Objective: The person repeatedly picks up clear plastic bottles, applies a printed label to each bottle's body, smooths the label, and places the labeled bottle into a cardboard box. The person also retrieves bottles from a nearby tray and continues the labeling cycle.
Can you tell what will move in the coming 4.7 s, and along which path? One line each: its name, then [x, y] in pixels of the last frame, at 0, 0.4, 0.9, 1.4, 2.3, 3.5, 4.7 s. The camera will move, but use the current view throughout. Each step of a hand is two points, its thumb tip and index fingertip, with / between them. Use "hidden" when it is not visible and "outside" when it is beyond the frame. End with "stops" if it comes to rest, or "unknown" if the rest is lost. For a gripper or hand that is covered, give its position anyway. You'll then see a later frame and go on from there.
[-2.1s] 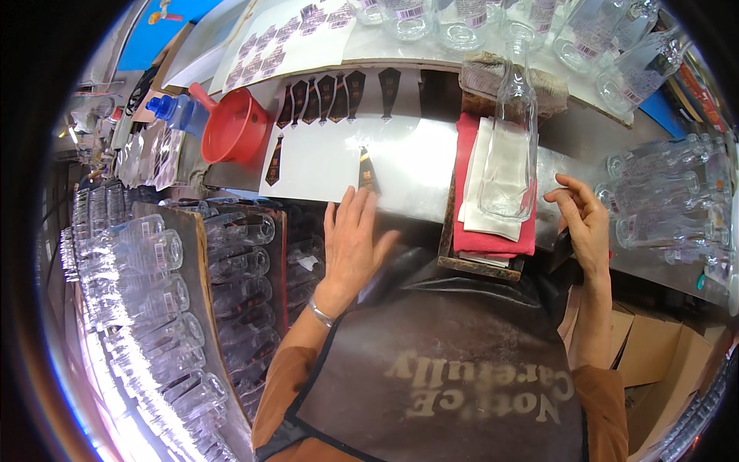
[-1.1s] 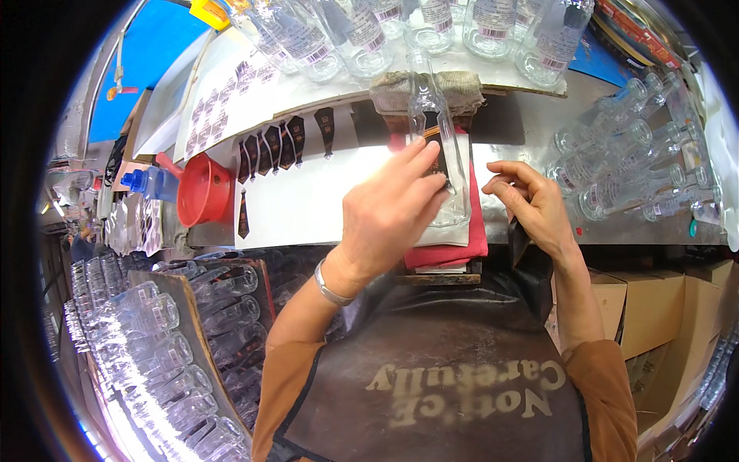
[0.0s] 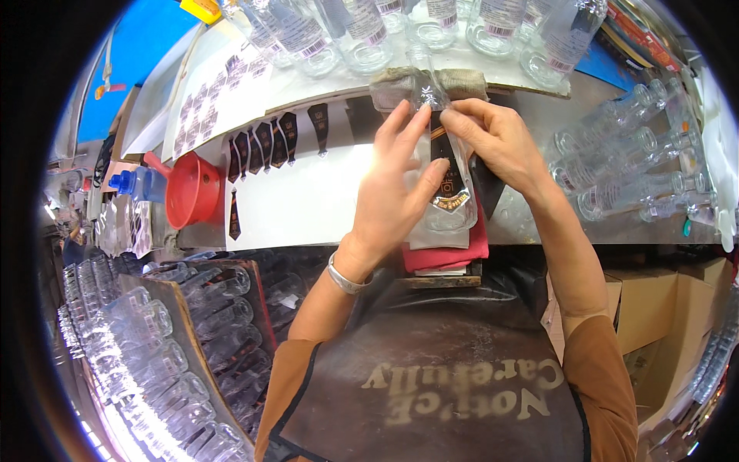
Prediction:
black squeegee card: [486, 185] [482, 182] [508, 250] [495, 247] [456, 87] [494, 165] [431, 107]
left hand: [444, 165]/[425, 109] [441, 163]/[425, 108] [437, 198]/[399, 140] [434, 185]/[410, 142] [436, 188]/[412, 144] [412, 93]/[435, 125] [445, 239]/[397, 154]
right hand: [447, 114]/[446, 116] [444, 116]/[447, 111] [473, 189]/[472, 153] [460, 184]/[461, 158] [464, 89]/[452, 63] [443, 92]/[456, 132] [444, 95]/[420, 75]

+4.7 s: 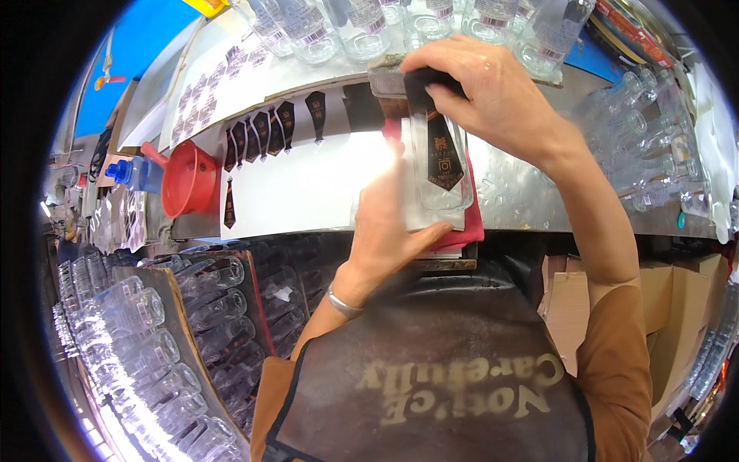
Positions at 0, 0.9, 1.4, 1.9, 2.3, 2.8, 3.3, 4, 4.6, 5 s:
black squeegee card: [427, 89] [469, 93] [457, 86] [445, 78] [489, 190] [498, 244] [516, 224] [513, 218] [511, 212] [511, 199]
clear barcode label: hidden hidden hidden hidden hidden [231, 57] [231, 57] [231, 57] [240, 57] [213, 54]
left hand: [440, 223]/[393, 137] [434, 211]/[389, 136] [434, 213]/[404, 147] [434, 210]/[382, 138] [440, 210]/[408, 144] [445, 211]/[408, 145] [251, 81]/[221, 73] [233, 65]/[222, 69] [239, 53]/[223, 64] [214, 50]/[213, 57]
right hand: [439, 78]/[417, 59] [472, 107]/[469, 86] [445, 200]/[435, 184] [452, 99]/[448, 82] [499, 176]/[482, 176] [468, 187]/[470, 161] [499, 170]/[500, 152] [498, 169]/[499, 151] [502, 165]/[501, 149] [493, 144]/[489, 126]

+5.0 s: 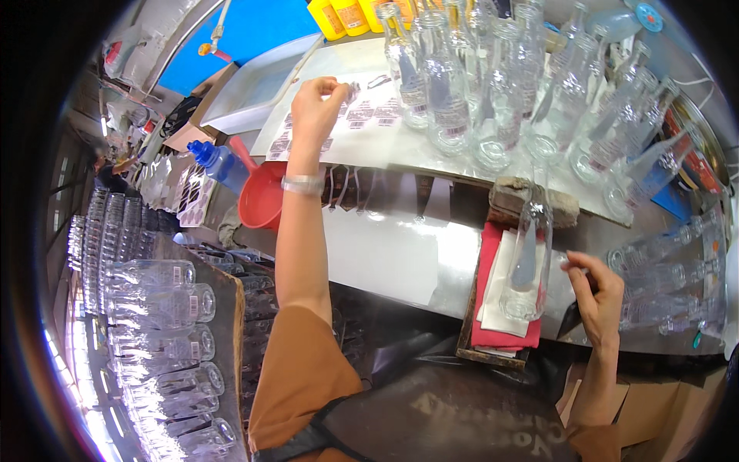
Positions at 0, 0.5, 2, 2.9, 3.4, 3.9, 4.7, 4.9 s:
black squeegee card: [570, 319] [542, 315] [567, 329] [562, 328] [562, 326] [562, 333] [563, 343] [559, 338]
clear barcode label: [349, 92] [527, 240] [548, 265] [547, 273] [550, 267] [546, 273] [537, 263] [537, 258]
left hand: [349, 88]/[343, 92] [501, 226]/[511, 212] [530, 272]/[530, 263] [529, 272]/[531, 267] [523, 265]/[526, 261] [523, 256]/[525, 256] [531, 240]/[527, 232] [531, 230]/[524, 219]
right hand: [570, 272]/[571, 256] [522, 250]/[517, 246] [566, 270]/[554, 270] [558, 270]/[550, 259] [556, 271]/[560, 271] [546, 282]/[548, 275] [564, 288]/[561, 289] [560, 279]/[556, 273]

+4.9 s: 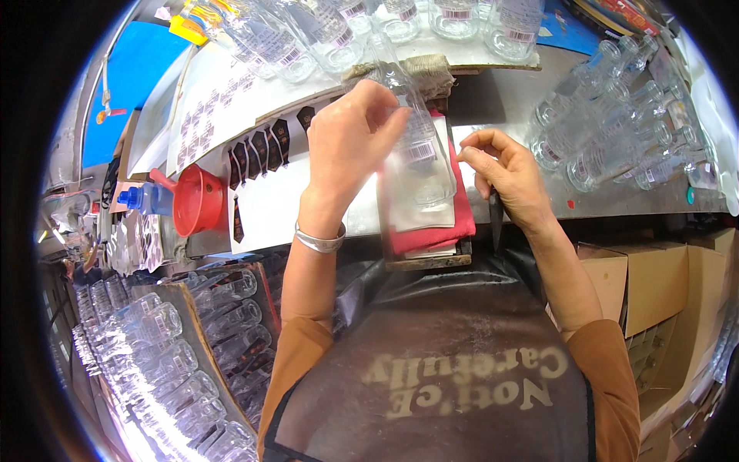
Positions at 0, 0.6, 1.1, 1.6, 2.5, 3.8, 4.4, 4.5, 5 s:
black squeegee card: [497, 217] [473, 209] [482, 214] [481, 217] [483, 210] [472, 133] [397, 88] [407, 98] [456, 152]
clear barcode label: [416, 134] [412, 128] [420, 141] [416, 143] [416, 146] stops
left hand: [400, 110]/[389, 102] [410, 146]/[397, 100] [404, 156]/[383, 120] [409, 159]/[387, 117] [387, 144]/[387, 118] [419, 167]/[387, 121] [425, 167]/[384, 118] [429, 181]/[377, 121] [423, 210]/[392, 131]
right hand: [464, 149]/[462, 146] [422, 157]/[433, 127] [435, 142]/[432, 135] [430, 151]/[431, 128] [436, 136]/[430, 130] [474, 113]/[468, 101] [410, 95]/[386, 78] [418, 132]/[392, 123] [463, 134]/[466, 130]

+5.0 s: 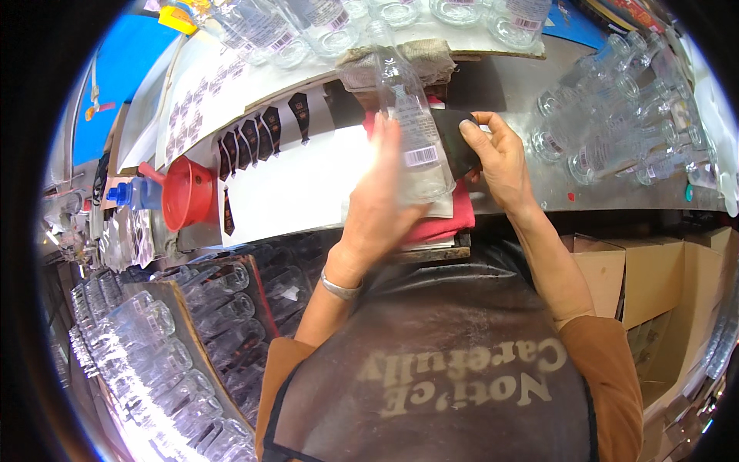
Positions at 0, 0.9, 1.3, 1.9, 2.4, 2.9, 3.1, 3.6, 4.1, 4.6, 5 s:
clear glass bottle: [413, 129] [424, 123] [429, 127] [413, 127] [416, 129] [393, 124] [410, 141] [479, 149] [501, 146] [500, 128] [510, 146]
black squeegee card: [455, 141] [417, 131] [393, 126] [424, 157] [406, 89] [461, 143] [501, 148] [592, 167] [654, 190] [656, 163] [645, 149]
clear barcode label: [417, 137] [430, 126] [444, 139] [418, 132] [422, 138] [399, 139] [412, 170] hidden hidden hidden hidden
clear glass bottle: hidden hidden hidden hidden hidden [574, 90] [574, 90] [574, 90] [574, 90] [565, 117] [557, 148]
pair of clear glass bottles: hidden hidden hidden hidden hidden hidden [638, 106] [638, 106] [638, 106] [638, 106] [615, 107]
left hand: [420, 200]/[389, 119] [447, 190]/[364, 121] [447, 192]/[347, 125] [423, 197]/[384, 122] [433, 196]/[368, 123] [355, 105]/[376, 95] [367, 109]/[397, 92] [492, 181]/[479, 49] [571, 119]/[569, 66] [616, 105]/[600, 74] [625, 133]/[609, 94]
right hand: [463, 123]/[465, 119] [424, 185]/[406, 176] [411, 118]/[407, 103] [455, 145]/[444, 128] [415, 90]/[406, 72] [453, 104]/[439, 103] [434, 67]/[443, 45] [509, 148]/[524, 118] [654, 119]/[670, 103] [655, 92]/[667, 86] [636, 90]/[648, 88]

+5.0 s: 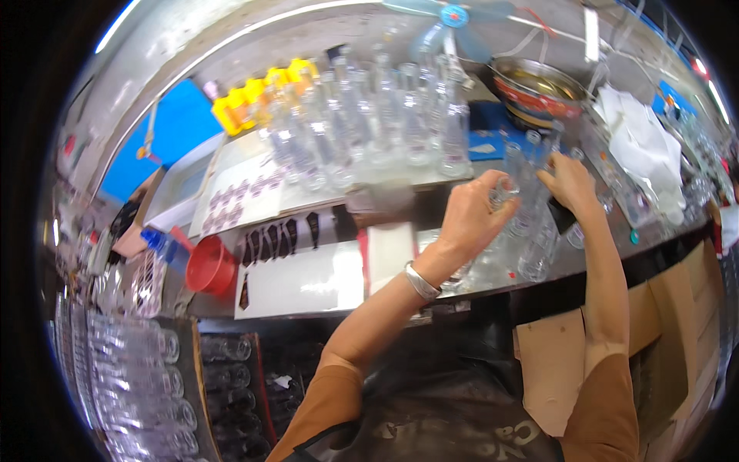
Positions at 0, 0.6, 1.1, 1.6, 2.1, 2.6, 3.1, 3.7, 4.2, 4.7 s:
clear glass bottle: [462, 248] [347, 331] outside hidden hidden hidden hidden hidden hidden hidden
black squeegee card: [561, 215] [518, 202] outside hidden outside outside outside outside [457, 309] [578, 238]
clear glass bottle: [487, 237] [344, 325] outside hidden outside hidden hidden hidden hidden hidden
pair of clear glass bottles: [528, 194] [439, 246] [225, 419] outside outside outside outside hidden hidden hidden
left hand: [515, 203]/[503, 184] [310, 351]/[278, 314] outside unknown
right hand: [542, 174]/[554, 168] [421, 150]/[427, 133] [139, 403]/[130, 379] unknown

